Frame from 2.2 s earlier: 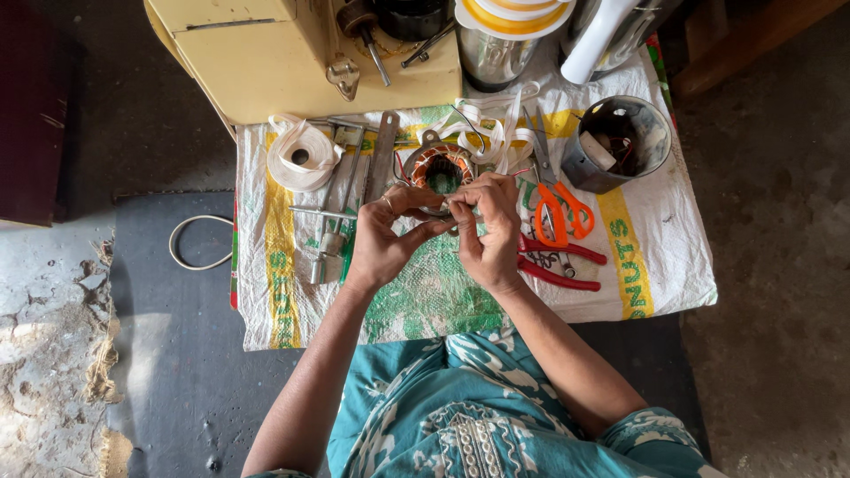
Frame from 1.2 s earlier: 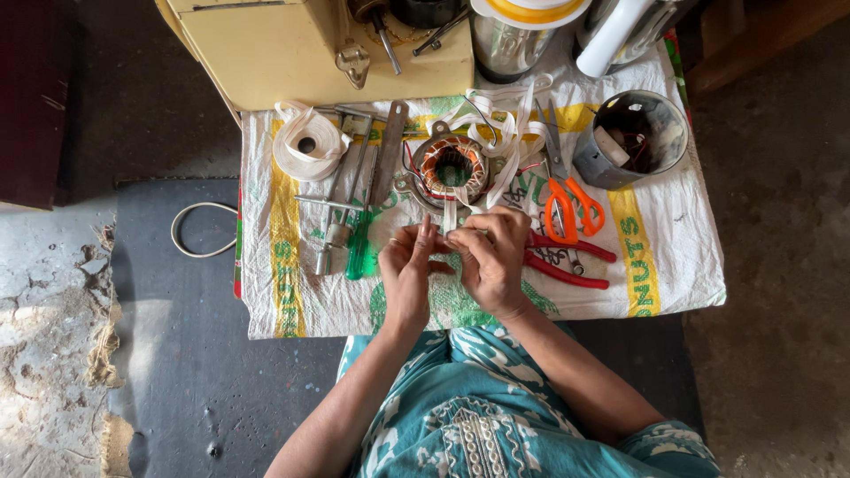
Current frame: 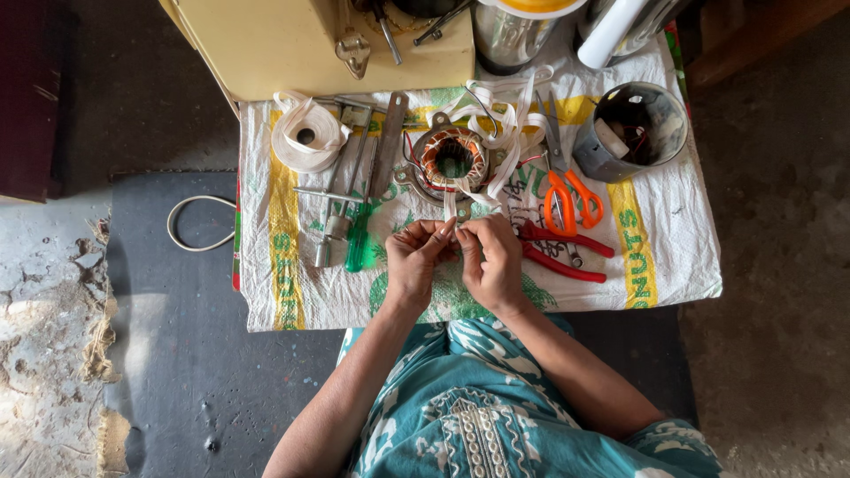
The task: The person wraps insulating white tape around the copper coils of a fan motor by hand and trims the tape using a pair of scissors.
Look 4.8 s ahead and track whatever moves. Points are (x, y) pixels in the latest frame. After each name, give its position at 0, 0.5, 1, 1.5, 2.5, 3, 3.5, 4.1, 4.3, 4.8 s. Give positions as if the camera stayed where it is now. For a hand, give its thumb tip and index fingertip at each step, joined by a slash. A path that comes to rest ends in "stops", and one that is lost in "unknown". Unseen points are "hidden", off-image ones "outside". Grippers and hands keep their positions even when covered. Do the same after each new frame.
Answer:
orange-handled scissors: (562, 179) (558, 174) (566, 201) (517, 316) (490, 306) (580, 218) (571, 189) stops
strip of white insulating tape: (450, 212) (452, 212) (451, 213) (450, 212) (447, 206) (448, 206) (447, 202) (457, 185) (437, 185) (434, 210)
left hand: (448, 225)/(450, 227) (448, 227)/(452, 226) (446, 227)/(452, 225) (442, 221)/(446, 222) (438, 219)/(445, 221) (436, 214)/(443, 225) (435, 209)/(438, 212) (444, 204)/(447, 191) (446, 202)/(432, 184) (445, 200)/(439, 196)
right hand: (461, 229)/(464, 233) (564, 207)/(585, 180) (574, 230)/(587, 203) (529, 361)/(523, 308) (494, 352)/(495, 314) (573, 249)/(595, 217) (507, 213)/(523, 183) (460, 158)/(463, 153) (439, 176)/(443, 170) (462, 202)/(455, 165)

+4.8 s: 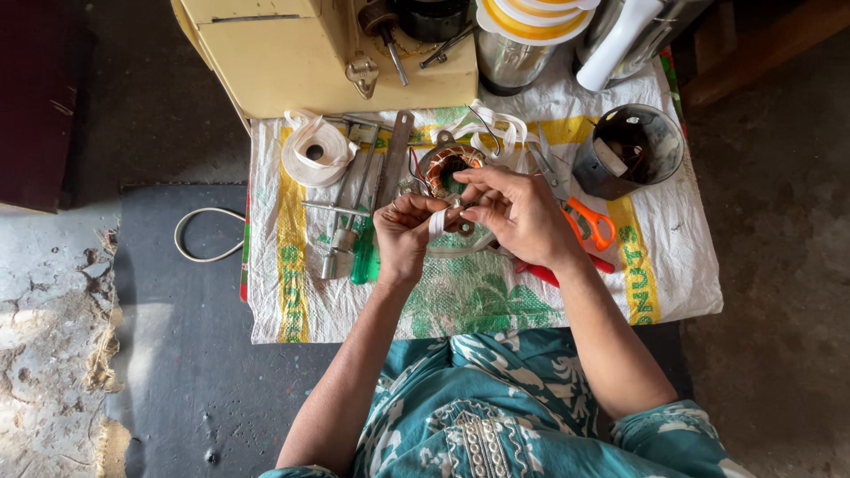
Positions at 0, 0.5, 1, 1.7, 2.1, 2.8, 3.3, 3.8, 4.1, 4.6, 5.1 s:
strip of white insulating tape: (438, 222) (440, 221) (445, 202) (448, 209) (453, 206) (444, 201) (444, 202) (453, 197) stops
left hand: (448, 212)/(443, 208) (446, 215)/(447, 209) (441, 211)/(438, 200) (444, 190)/(449, 198) (455, 211)/(459, 200) (449, 210)/(445, 206) (443, 205)/(440, 196) (455, 201)/(459, 201) (446, 204)/(452, 204) (445, 205)/(450, 204) (446, 215)/(447, 210)
right hand: (466, 214)/(459, 178) (460, 213)/(459, 205) (461, 203)/(463, 199) (459, 214)/(457, 212) (449, 194)/(454, 187) (450, 199)/(455, 187) (461, 196)/(454, 191) (456, 188)/(459, 183) (466, 206)/(472, 201) (461, 194)/(472, 194) (463, 180)/(474, 181)

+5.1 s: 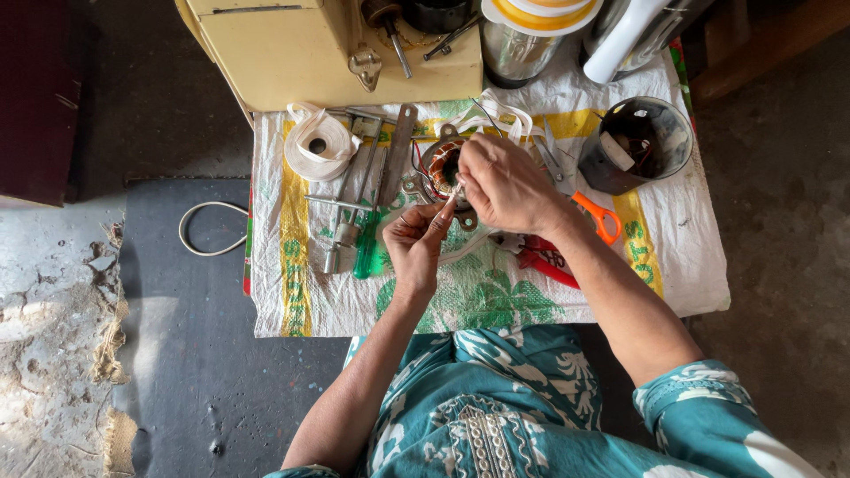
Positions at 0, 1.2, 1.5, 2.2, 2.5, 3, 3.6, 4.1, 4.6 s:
left hand: (448, 209)/(449, 204) (457, 206)/(458, 207) (455, 202)/(458, 213) (459, 210)/(450, 224) (459, 210)/(450, 224) (461, 214)/(454, 225) (463, 215)/(454, 227) (461, 215)/(454, 225) (466, 215)/(465, 211)

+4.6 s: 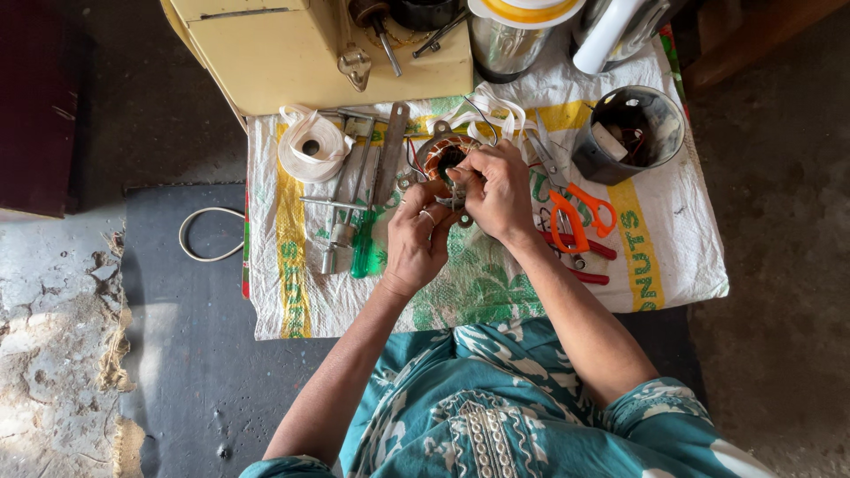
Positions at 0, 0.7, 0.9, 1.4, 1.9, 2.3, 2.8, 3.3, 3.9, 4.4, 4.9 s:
strip of white insulating tape: (452, 199) (474, 230) (475, 229) (474, 230) (473, 230) (470, 230) (467, 236) (466, 238) (463, 240) (454, 236) (465, 273)
left hand: (454, 215)/(452, 211) (460, 209)/(458, 207) (460, 208)/(458, 206) (459, 210)/(459, 207) (458, 212)/(460, 204) (455, 211)/(456, 205) (451, 213)/(457, 205) (451, 215)/(455, 209) (473, 281)/(464, 287) (445, 268)/(451, 264) (442, 222)/(462, 194)
right hand: (451, 169)/(464, 175) (456, 170)/(455, 172) (455, 176)/(461, 175) (455, 172)/(463, 174) (453, 168)/(468, 172) (456, 171)/(467, 174) (469, 171)/(478, 181) (464, 172)/(483, 187) stops

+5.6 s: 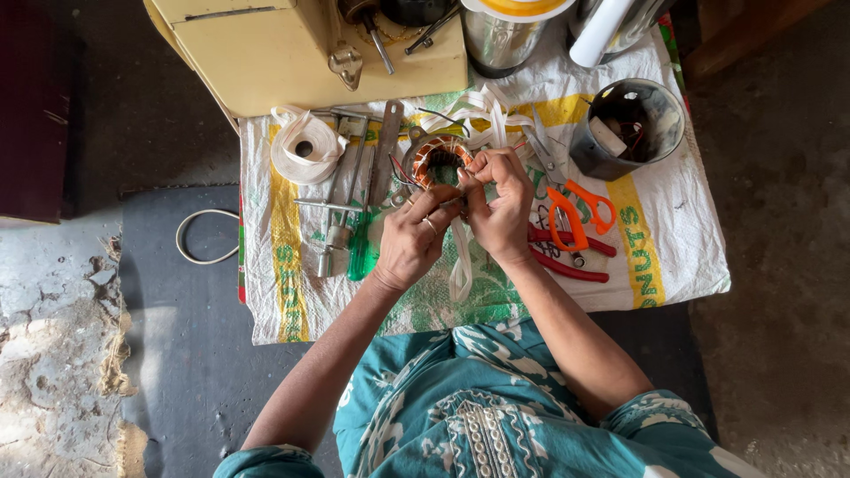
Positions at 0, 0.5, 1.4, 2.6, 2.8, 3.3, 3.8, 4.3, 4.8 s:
strip of white insulating tape: (461, 259) (464, 256) (463, 198) (501, 248) (498, 248) (499, 248) (496, 248) (493, 245) (496, 253)
left hand: (441, 220)/(459, 205) (447, 213)/(457, 207) (457, 203)/(460, 199) (448, 206)/(452, 201) (449, 211)/(454, 204) (441, 206)/(441, 171) (449, 207)/(442, 173) (442, 206)/(442, 163) (445, 204)/(439, 159)
right hand: (463, 169)/(477, 182) (464, 170)/(480, 182) (474, 191)/(471, 193) (486, 193)/(455, 181) (484, 192)/(456, 185) (474, 193)/(462, 189) (474, 198)/(460, 192) (459, 207)/(459, 197) (470, 203)/(460, 195)

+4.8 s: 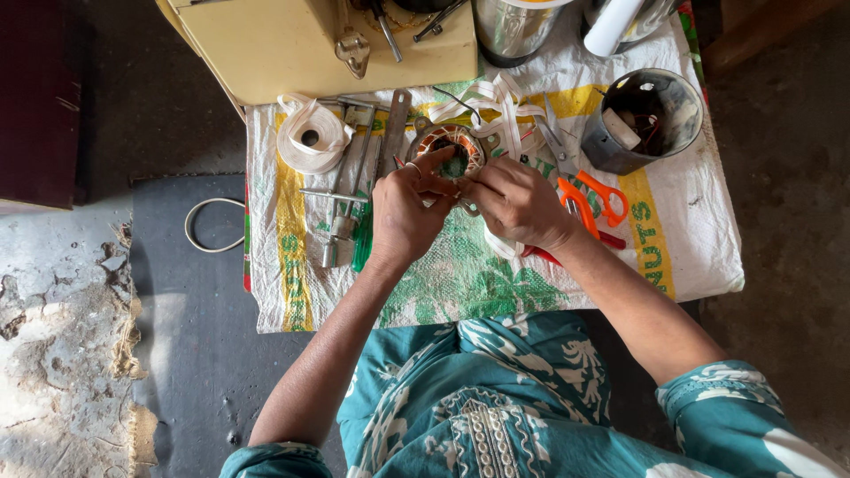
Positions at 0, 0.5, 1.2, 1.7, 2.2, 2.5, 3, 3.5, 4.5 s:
strip of white insulating tape: (503, 247) (503, 251) (506, 254) (505, 253) (498, 243) (500, 241) (452, 193) (446, 190) (484, 238)
left hand: (453, 197)/(447, 152) (443, 195)/(434, 166) (449, 184)/(452, 184) (441, 188)/(446, 186) (434, 194)/(430, 188) (437, 189)/(434, 180) (437, 183)/(434, 186) (435, 188)/(427, 194) (434, 191)/(434, 190)
right hand: (478, 196)/(468, 188) (452, 195)/(469, 184) (465, 187)/(468, 187) (480, 185)/(480, 194) (483, 178)/(486, 190) (475, 180)/(482, 183) (453, 200)/(456, 193) (455, 194)/(455, 187) (457, 188)/(456, 179)

